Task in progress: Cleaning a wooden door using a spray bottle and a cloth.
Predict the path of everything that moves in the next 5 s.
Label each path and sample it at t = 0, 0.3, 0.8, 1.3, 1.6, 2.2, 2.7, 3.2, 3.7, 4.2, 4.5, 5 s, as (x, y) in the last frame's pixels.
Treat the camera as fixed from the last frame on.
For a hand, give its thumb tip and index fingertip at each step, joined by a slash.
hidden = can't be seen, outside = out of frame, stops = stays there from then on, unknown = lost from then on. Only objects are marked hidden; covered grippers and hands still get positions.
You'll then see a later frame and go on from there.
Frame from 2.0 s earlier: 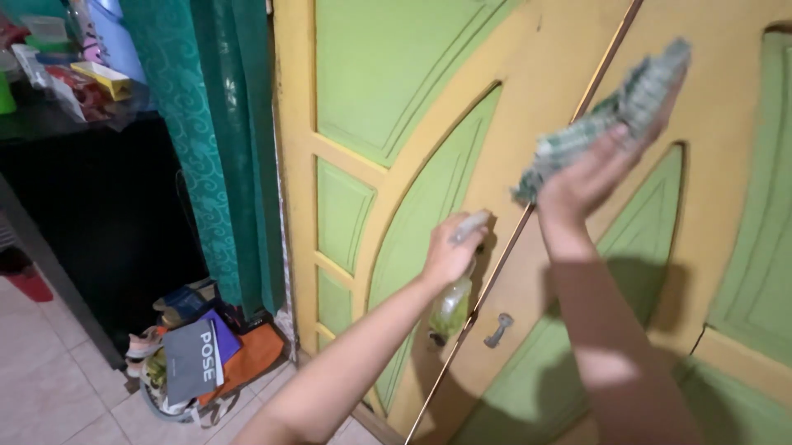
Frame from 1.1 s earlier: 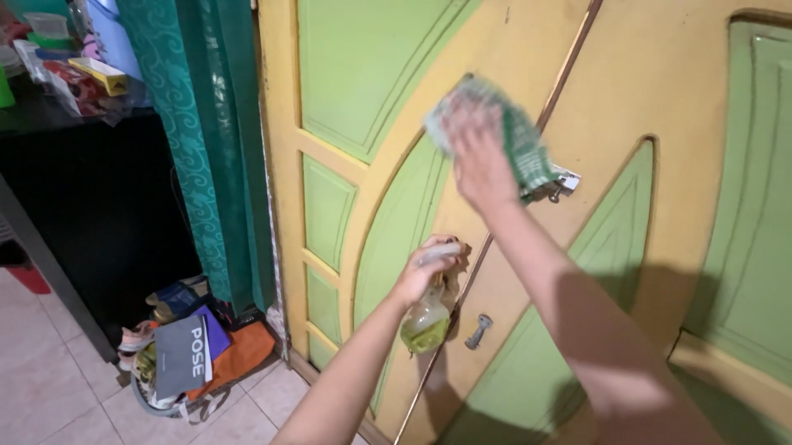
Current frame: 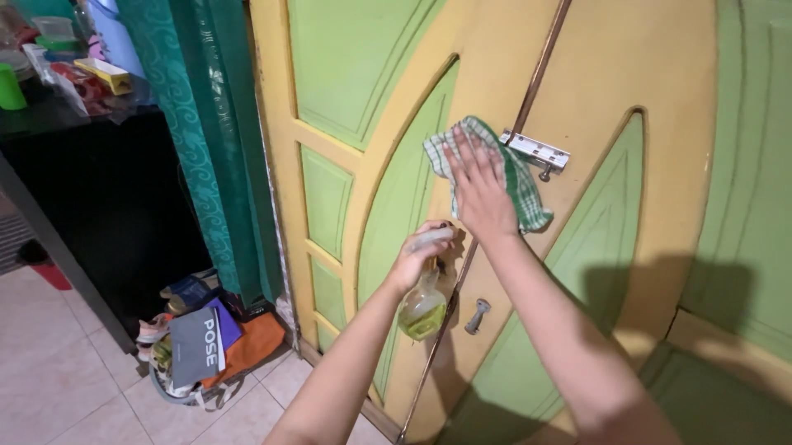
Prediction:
green and white checked cloth: (486, 173) (497, 238) (526, 262) (569, 236) (546, 281) (572, 93) (648, 121) (499, 46) (536, 9) (436, 120) (491, 38) (480, 59)
right hand: (460, 181)/(448, 140) (472, 247)/(461, 211) (497, 266)/(489, 233) (531, 232)/(543, 196) (517, 282)/(516, 248) (521, 100)/(530, 38) (616, 142)/(582, 97) (475, 57)/(457, 10) (485, 4)/outside (427, 126)/(403, 85) (462, 47)/outside (448, 70)/(433, 35)

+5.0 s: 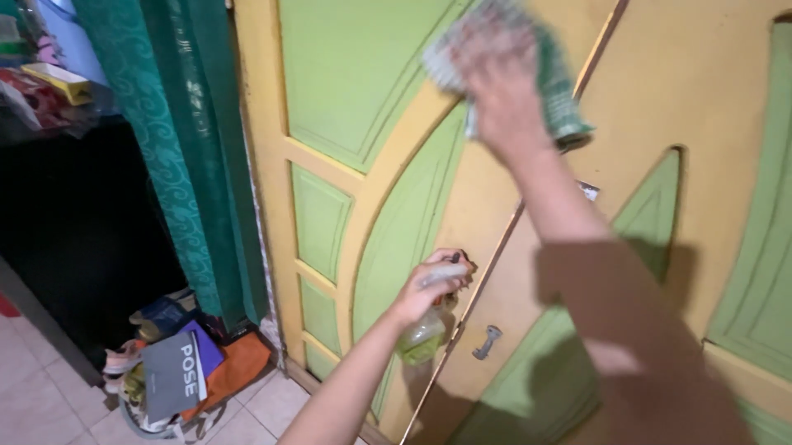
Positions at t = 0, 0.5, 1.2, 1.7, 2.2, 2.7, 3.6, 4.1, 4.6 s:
clear spray bottle with yellow-green liquid: (427, 324) (430, 340) (648, 318) (554, 321) (579, 337) (589, 332) (569, 322) (618, 273) (589, 262)
green and white checked cloth: (507, 74) (752, 236) (790, 368) outside outside outside outside outside outside
left hand: (452, 286)/(468, 273) (460, 306)/(468, 293) (761, 248)/(752, 252) (636, 264)/(636, 289) (643, 286)/(660, 283) (641, 293)/(656, 290) (619, 286)/(636, 281) (694, 242)/(709, 254) (674, 234)/(678, 245)
right hand: (469, 85)/(456, 46) (690, 232)/(729, 176) (753, 349)/outside (787, 189)/outside outside outside outside (782, 172)/outside outside

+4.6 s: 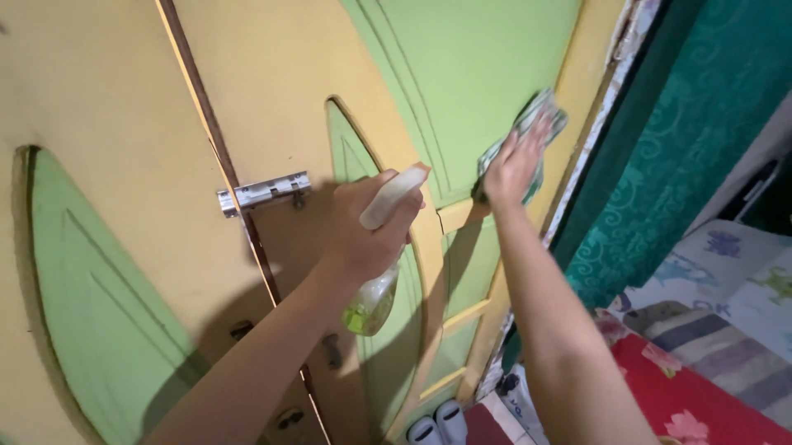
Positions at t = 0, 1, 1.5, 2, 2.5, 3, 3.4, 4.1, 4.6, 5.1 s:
clear spray bottle with yellow-green liquid: (377, 272) (438, 259) (414, 265) (413, 270) (402, 271) (395, 271) (376, 268) (310, 244) (322, 246) (317, 242)
green and white checked cloth: (522, 148) (472, 205) (526, 137) (462, 213) (506, 176) (517, 125) (459, 125) (472, 197) (434, 77) (455, 221)
left hand: (417, 193)/(422, 198) (478, 189)/(480, 183) (446, 201)/(444, 201) (442, 207)/(444, 197) (428, 205)/(428, 196) (423, 202)/(422, 187) (416, 185)/(410, 174) (353, 150)/(360, 141) (360, 157)/(379, 142) (351, 152)/(369, 138)
right hand: (515, 131)/(546, 108) (438, 202)/(475, 173) (516, 119)/(546, 99) (438, 200)/(473, 180) (505, 153)/(536, 142) (506, 92)/(544, 69) (405, 129)/(424, 75) (455, 181)/(481, 148) (385, 91)/(397, 24) (422, 229)/(433, 192)

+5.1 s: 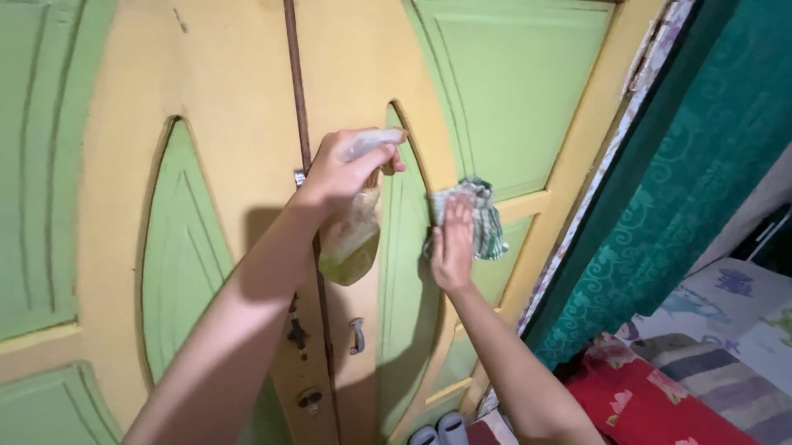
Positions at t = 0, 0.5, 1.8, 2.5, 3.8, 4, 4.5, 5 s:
clear spray bottle with yellow-green liquid: (354, 220) (354, 213) (350, 204) (366, 204) (355, 206) (357, 205) (346, 212) (339, 210)
green and white checked cloth: (468, 220) (452, 131) (526, 206) (472, 217) (472, 221) (439, 186) (435, 109) (440, 195)
left hand: (391, 147)/(405, 138) (391, 142)/(405, 132) (379, 144)/(393, 136) (399, 138)/(413, 131) (389, 142)/(402, 131) (391, 137)/(406, 126) (380, 140)/(397, 136) (370, 136)/(388, 133)
right hand: (438, 225)/(450, 193) (405, 135)/(419, 90) (532, 183)/(559, 177) (473, 197)/(503, 195) (470, 200)/(499, 197) (430, 175)/(453, 147) (394, 130)/(416, 74) (417, 196)/(442, 166)

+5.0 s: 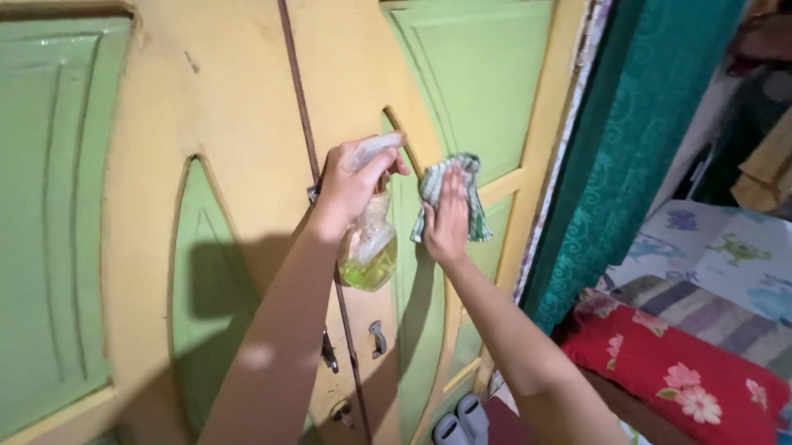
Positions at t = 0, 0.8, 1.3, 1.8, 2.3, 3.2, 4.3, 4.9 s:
green and white checked cloth: (452, 198) (457, 210) (437, 150) (428, 274) (427, 206) hidden (491, 172) (454, 78)
right hand: (428, 202)/(450, 169) (433, 209)/(456, 181) (394, 170)/(396, 131) (398, 293)/(407, 265) (391, 219)/(399, 185) unknown

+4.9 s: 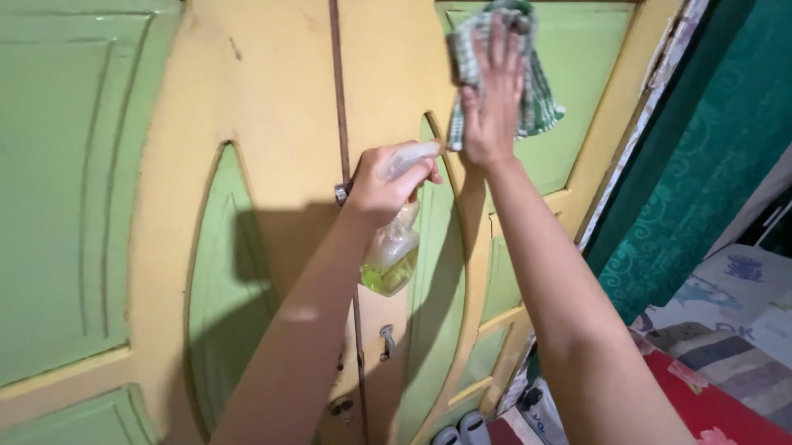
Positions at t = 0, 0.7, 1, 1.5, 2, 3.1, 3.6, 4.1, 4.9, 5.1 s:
clear spray bottle with yellow-green liquid: (394, 234) (396, 239) (405, 242) (418, 235) (419, 234) (414, 230) (413, 233) (420, 229) (418, 404) (415, 411)
green and white checked cloth: (501, 77) (486, 120) (539, 75) (617, 75) (546, 136) (468, 235) (459, 279) (469, 231) (467, 309) (461, 316)
left hand: (430, 161)/(443, 151) (434, 167)/(448, 153) (438, 170)/(453, 159) (444, 171)/(457, 160) (450, 163)/(465, 154) (454, 158)/(466, 151) (451, 161)/(465, 154) (454, 160)/(466, 150) (442, 345)/(442, 336) (429, 347)/(426, 334)
right hand: (467, 84)/(480, 30) (452, 123)/(471, 77) (500, 79)/(523, 31) (600, 67)/(629, 32) (531, 117)/(567, 95) (438, 239)/(463, 207) (435, 286)/(450, 258) (441, 249)/(446, 216) (440, 315)/(455, 290) (431, 321)/(450, 297)

